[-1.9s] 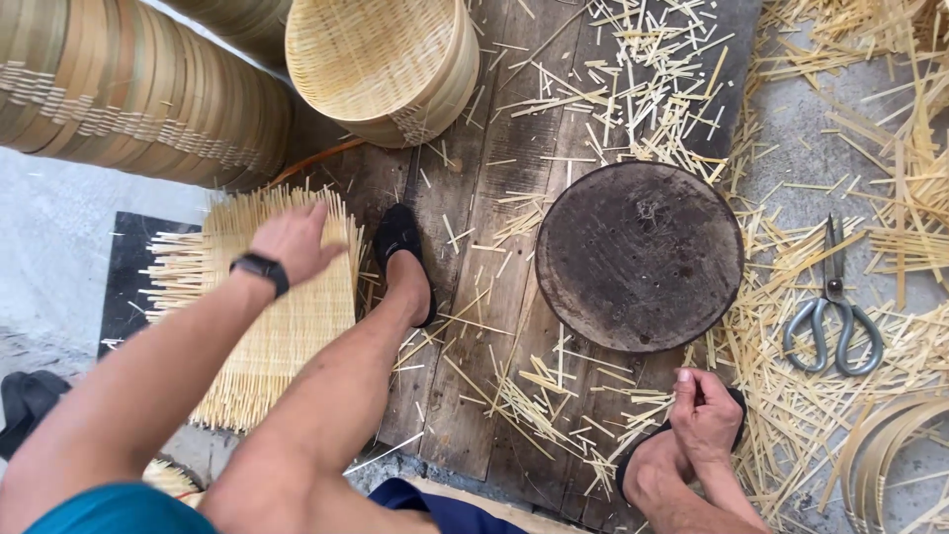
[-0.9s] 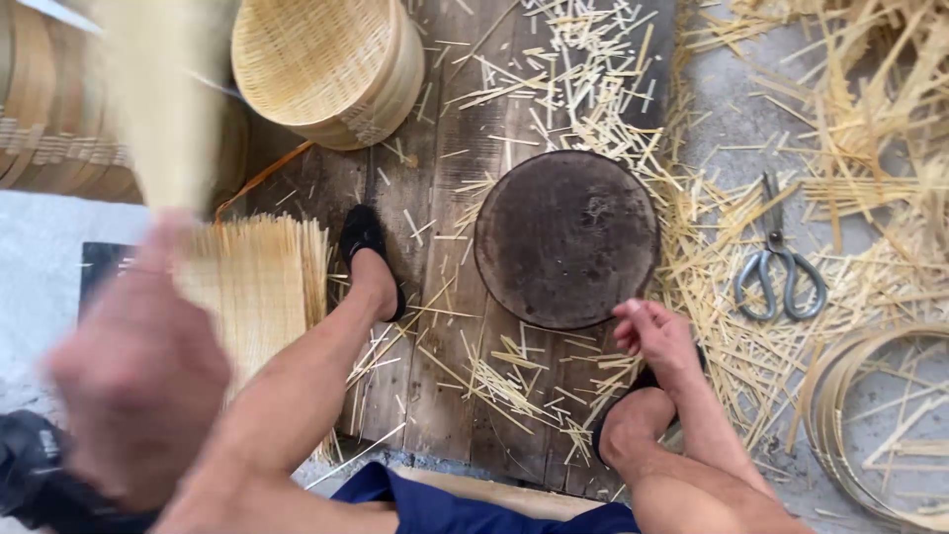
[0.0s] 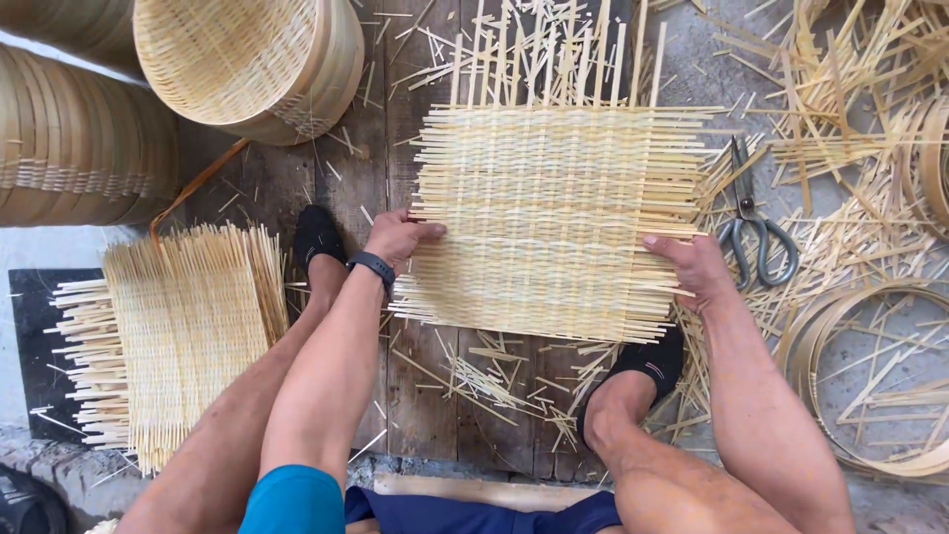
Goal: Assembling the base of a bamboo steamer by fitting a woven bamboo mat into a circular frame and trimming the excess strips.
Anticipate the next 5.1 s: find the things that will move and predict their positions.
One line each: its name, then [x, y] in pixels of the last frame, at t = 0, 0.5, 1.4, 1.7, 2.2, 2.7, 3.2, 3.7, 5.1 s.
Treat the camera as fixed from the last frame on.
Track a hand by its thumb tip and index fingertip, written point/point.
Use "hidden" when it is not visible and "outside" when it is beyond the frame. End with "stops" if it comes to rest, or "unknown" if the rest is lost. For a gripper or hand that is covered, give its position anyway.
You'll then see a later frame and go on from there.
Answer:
woven bamboo mat: [546, 217] [547, 213] [557, 200] [560, 190] [565, 187] [559, 229] stops
bamboo hoop: hidden hidden hidden [915, 378] outside [825, 356] [702, 424] [607, 176] [554, 219]
left hand: [441, 225]/[436, 215] [443, 227]/[416, 198] [522, 312]/[557, 246] [530, 311]/[566, 246] [533, 309]/[569, 240] [745, 297]/[752, 235] [557, 197]/[562, 293] [401, 161]/[456, 183] [458, 225]/[449, 214]
right hand: [645, 238]/[641, 215] [647, 236]/[646, 215] [665, 234]/[665, 223] [809, 340]/[840, 340] [866, 386]/[880, 381] [857, 317]/[929, 261] [603, 249]/[659, 273] [914, 127]/[807, 149] [661, 226]/[672, 204]

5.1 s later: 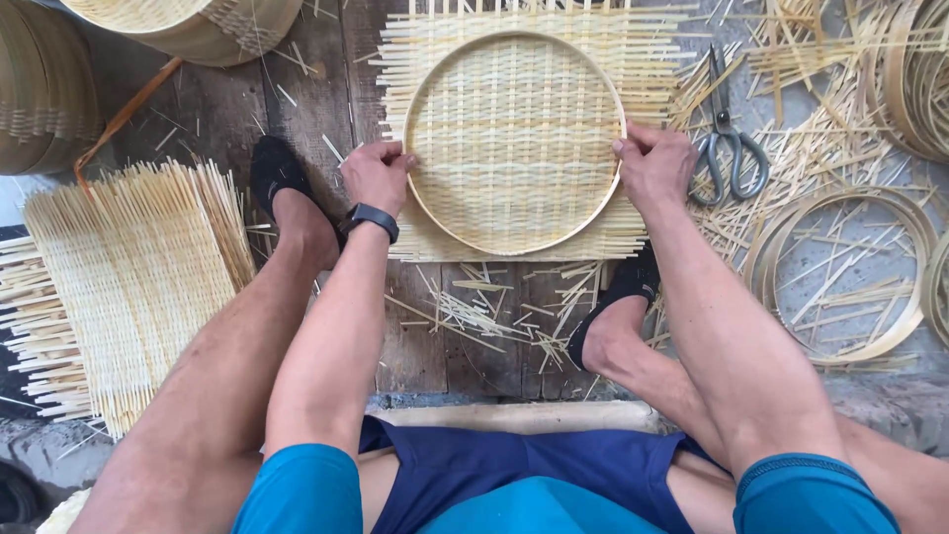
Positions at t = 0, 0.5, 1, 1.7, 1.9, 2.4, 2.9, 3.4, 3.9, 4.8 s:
woven bamboo mat: [516, 136] [516, 136] [516, 136] [536, 116] [541, 102] [520, 108] [523, 125] [520, 143] [522, 138] [510, 150]
bamboo hoop: [513, 142] [518, 145] [520, 146] [534, 138] [537, 124] [520, 124] [522, 132] [519, 148] [521, 140] [510, 151]
left hand: [411, 159]/[400, 147] [415, 159]/[405, 148] [420, 164]/[412, 157] [514, 39]/[508, 13] [515, 23]/[515, 14] [513, 28]/[502, 37] [518, 22]/[498, 61] [457, 35]/[451, 68] [410, 61]/[420, 73] [399, 112]/[410, 122]
right hand: [619, 144]/[628, 120] [618, 142]/[627, 133] [620, 144]/[628, 138] [480, 262]/[485, 185] [482, 244]/[486, 174] [526, 42]/[528, 30] [582, 29]/[598, 42] [581, 49]/[579, 97] [644, 38]/[653, 58] [598, 152]/[612, 164]

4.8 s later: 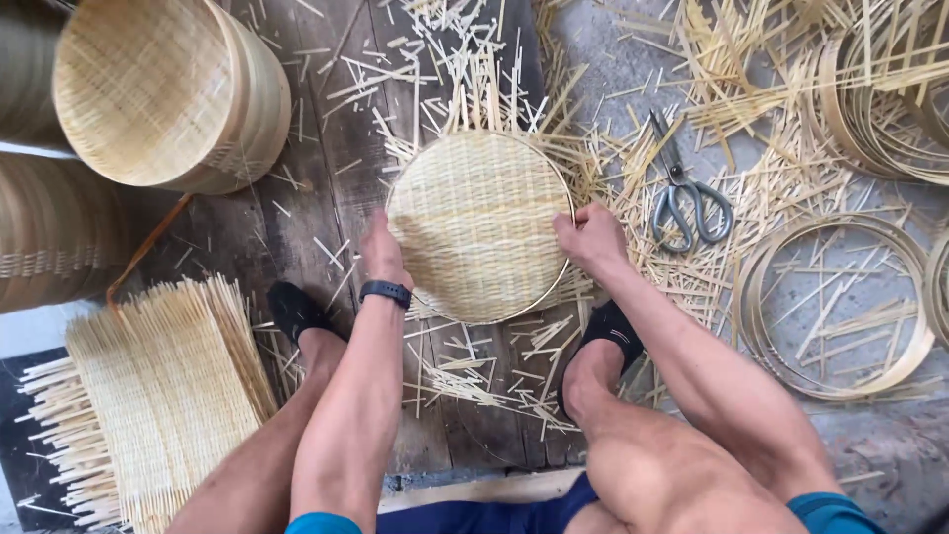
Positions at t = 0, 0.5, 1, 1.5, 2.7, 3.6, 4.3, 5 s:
woven bamboo mat: [479, 225] [494, 230] [488, 227] [483, 233] [482, 238] [503, 232] [503, 235] [502, 240]
bamboo hoop: [479, 227] [494, 233] [488, 227] [483, 234] [482, 238] [503, 232] [503, 235] [503, 243]
metal scissors: [682, 188] [682, 188] [675, 177] [669, 224] [577, 218] [603, 204] [620, 208] [607, 210]
left hand: [376, 208]/[390, 212] [387, 228]/[407, 231] [501, 280]/[508, 179] [487, 282]/[506, 195] [520, 276]/[503, 200] [544, 243]/[460, 194] [529, 278]/[493, 184] [512, 289]/[516, 193]
right hand: [558, 218]/[576, 226] [622, 200]/[594, 209] [668, 225]/[699, 203] [649, 256]/[665, 253] [554, 244]/[572, 248] [607, 223]/[648, 211] [635, 220]/[656, 210] [620, 218]/[639, 214]

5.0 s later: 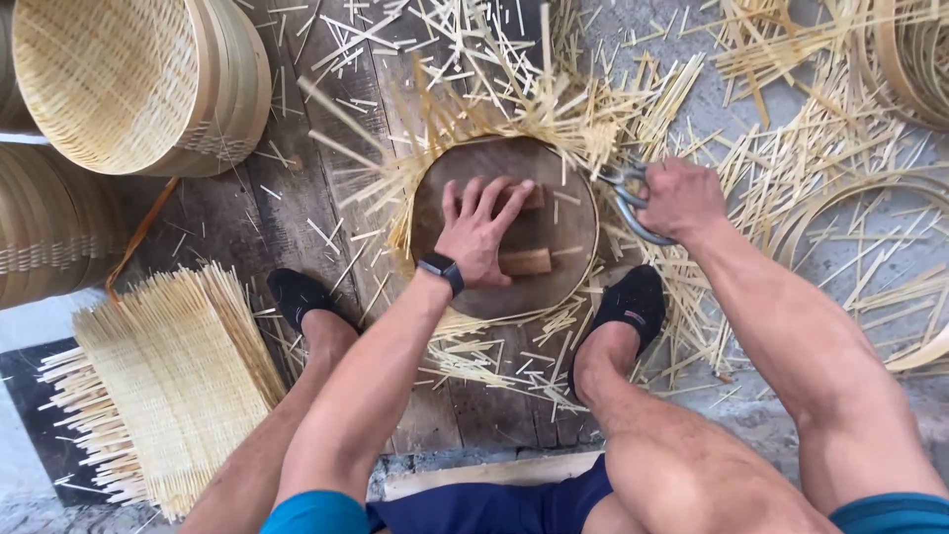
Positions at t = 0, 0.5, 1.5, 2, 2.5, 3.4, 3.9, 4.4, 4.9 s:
woven bamboo mat: [501, 225] [494, 233] [496, 237] [499, 232] [495, 235] [495, 239] [487, 249] stops
bamboo hoop: [503, 228] [494, 234] [498, 240] [500, 235] [495, 237] [495, 239] [487, 249] stops
round dark wooden mold: [503, 228] [494, 234] [498, 241] [500, 235] [495, 237] [495, 239] [487, 249] stops
metal scissors: [620, 181] [614, 190] [607, 205] [601, 185] [599, 184] [597, 196] [580, 190] [577, 182] [719, 240]
left hand: [516, 277]/[513, 173] [531, 197]/[438, 189] [551, 259]/[507, 172] [537, 286]/[537, 191] [515, 294]/[558, 221] [536, 236]/[520, 206] [540, 256]/[528, 228] [538, 291]/[537, 257] [540, 287]/[534, 262]
right hand: [635, 189]/[657, 183] [621, 197]/[650, 175] [611, 184]/[615, 165] [613, 194]/[625, 166] [625, 191]/[640, 166] [605, 202]/[625, 161] [605, 196]/[624, 190] [612, 195]/[620, 171] [700, 265]/[718, 255]

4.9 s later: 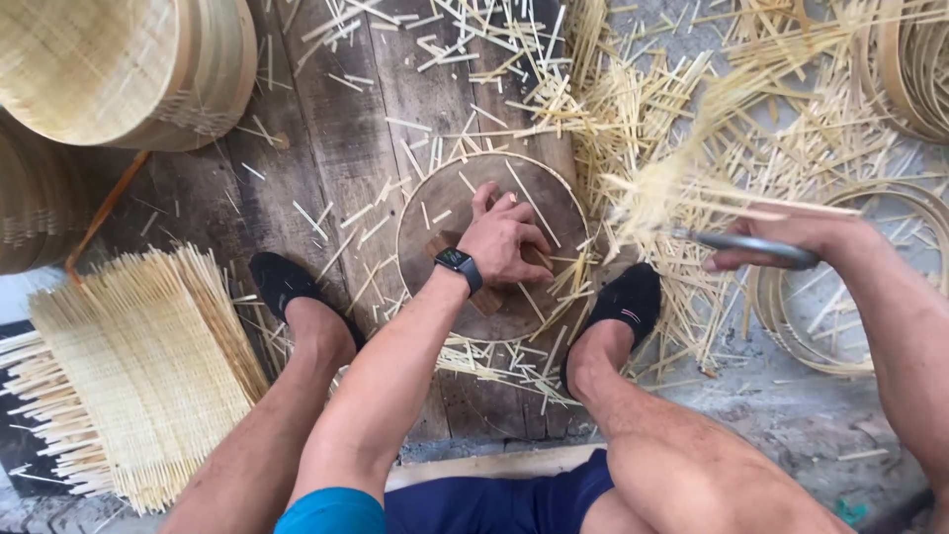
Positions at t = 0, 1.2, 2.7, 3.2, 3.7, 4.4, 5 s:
woven bamboo mat: [492, 246] [492, 246] [507, 245] [509, 228] [510, 218] [485, 173] [610, 141]
bamboo hoop: [492, 246] [492, 246] [507, 245] [509, 228] [510, 218] [485, 173] [610, 141]
round dark wooden mold: [492, 246] [492, 246] [507, 245] [509, 228] [510, 218] [489, 176] [606, 168]
metal scissors: [734, 243] [846, 125] [713, 143] stops
left hand: [546, 282]/[541, 255] [533, 280]/[528, 254] [418, 216]/[413, 216] [398, 225]/[411, 231] [453, 277]/[457, 278] [437, 249]/[414, 214] [534, 177]/[521, 141]
right hand: [709, 266]/[726, 256] [815, 157]/[852, 142] [589, 250]/[601, 234] [608, 238]/[598, 236] [595, 245]/[594, 246] [578, 232]/[600, 193] [561, 209]/[567, 173]

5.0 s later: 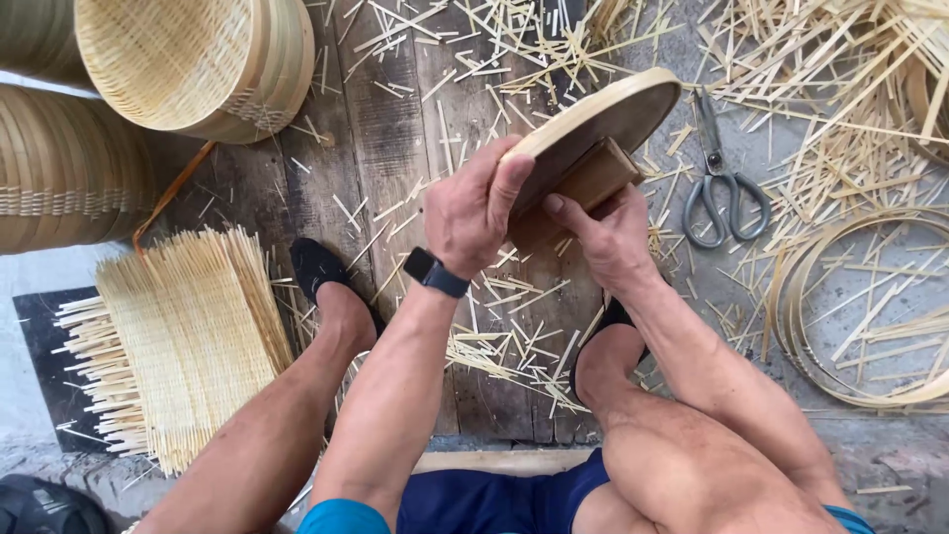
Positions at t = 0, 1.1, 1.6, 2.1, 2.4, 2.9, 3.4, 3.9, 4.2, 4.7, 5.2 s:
woven bamboo mat: [586, 131] [487, 188] [505, 182] [244, 28] [142, 45] [161, 45] [155, 55] [155, 55] [146, 50] stops
bamboo hoop: [586, 131] [487, 188] [505, 182] [244, 28] [142, 45] [161, 45] [155, 55] [155, 55] [146, 50] stops
round dark wooden mold: [587, 160] [505, 172] stops
left hand: [522, 165]/[516, 138] [380, 132]/[394, 148] [582, 273]/[585, 232] [275, 141]/[294, 122] [201, 110]/[202, 81] [223, 113]/[216, 87] [271, 332]/[207, 317] [219, 151]/[160, 126] [234, 101]/[214, 88] [231, 102]/[221, 83] [262, 210]/[178, 176]
right hand: [552, 205]/[561, 176] [590, 280]/[582, 262] [595, 274]/[593, 263] [597, 276]/[592, 268] [598, 274]/[595, 265] [596, 272]/[592, 262] stops

